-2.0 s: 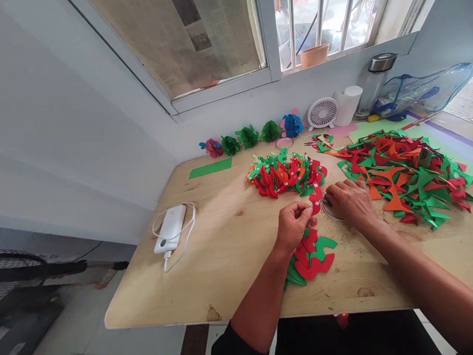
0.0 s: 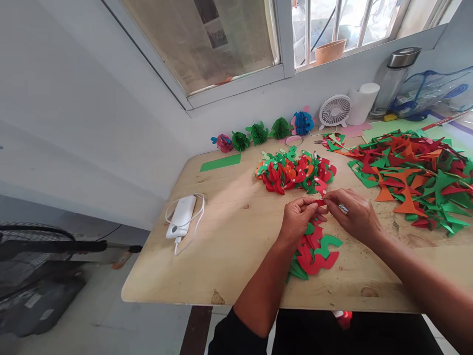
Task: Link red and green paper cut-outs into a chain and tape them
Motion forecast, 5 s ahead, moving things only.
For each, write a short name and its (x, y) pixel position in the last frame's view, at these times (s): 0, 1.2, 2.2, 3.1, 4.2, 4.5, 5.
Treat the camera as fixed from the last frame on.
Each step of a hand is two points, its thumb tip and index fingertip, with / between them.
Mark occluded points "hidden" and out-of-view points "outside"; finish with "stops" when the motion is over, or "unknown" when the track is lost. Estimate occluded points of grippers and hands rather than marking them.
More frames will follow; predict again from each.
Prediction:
right hand: (326, 201)/(324, 202) (325, 204)/(325, 208) (322, 207)/(323, 211) (333, 192)/(334, 202) (326, 197)/(328, 206) stops

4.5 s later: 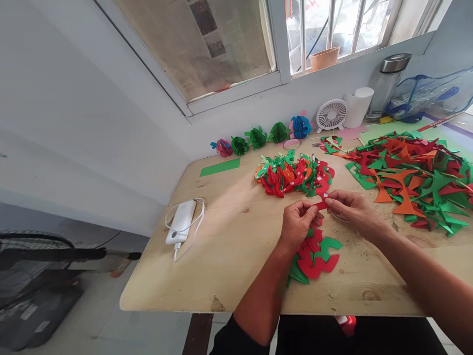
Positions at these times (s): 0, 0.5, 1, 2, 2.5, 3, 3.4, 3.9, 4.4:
red paper cut-out: (321, 204) (322, 205) (317, 198) (312, 207) (308, 205) (301, 204) (304, 205) (318, 213) (332, 217)
small dark blue snips: hidden hidden hidden hidden (334, 201) (339, 202) (343, 197) (348, 182) (366, 195)
thin white tape roll: (339, 211) (339, 211) (339, 211) (339, 211) (339, 211) (339, 211) (339, 211) (339, 211) (358, 209)
left hand: (321, 205)/(320, 213) (323, 208)/(320, 206) (321, 205)/(313, 197) (315, 205)/(315, 204) (311, 202)/(308, 204) (302, 199)/(298, 200) (305, 200)/(301, 201) (324, 212)/(319, 209) (354, 229)/(338, 225)
right hand: (324, 200)/(325, 208) (322, 201)/(325, 210) (319, 207)/(330, 217) (322, 202)/(333, 217) (339, 198)/(343, 202) (338, 207)/(344, 205) (342, 200)/(348, 202) (344, 188)/(349, 188) (355, 174)/(359, 182)

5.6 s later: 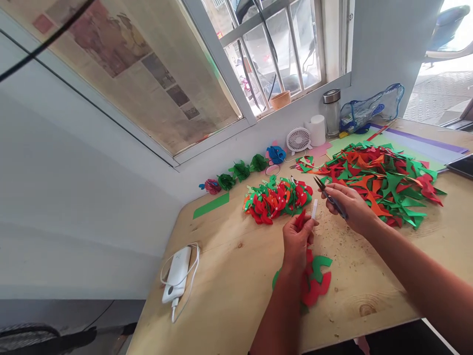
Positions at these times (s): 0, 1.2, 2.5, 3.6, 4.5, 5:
small dark blue snips: (331, 199) (323, 200) (312, 207) stops
thin white tape roll: (313, 212) (310, 212) (305, 215) stops
left hand: (315, 218)/(312, 219) (310, 219)/(309, 214) (303, 217)/(300, 211) stops
right hand: (325, 188)/(325, 194) (313, 205)/(316, 210) (309, 208)/(316, 221) (309, 209)/(321, 220) (307, 212)/(314, 221) (306, 213)/(314, 220)

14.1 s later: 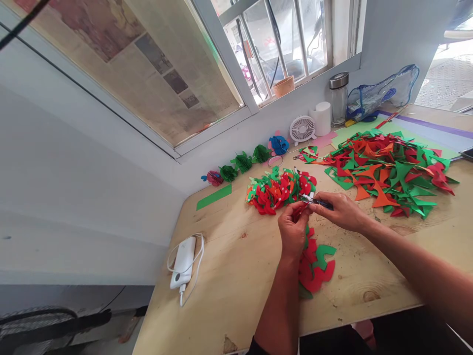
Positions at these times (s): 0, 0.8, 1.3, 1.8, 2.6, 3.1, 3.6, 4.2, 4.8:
left hand: (312, 208)/(308, 204) (311, 209)/(308, 204) (311, 209)/(307, 204) (311, 208)/(307, 204) (303, 206)/(299, 202) stops

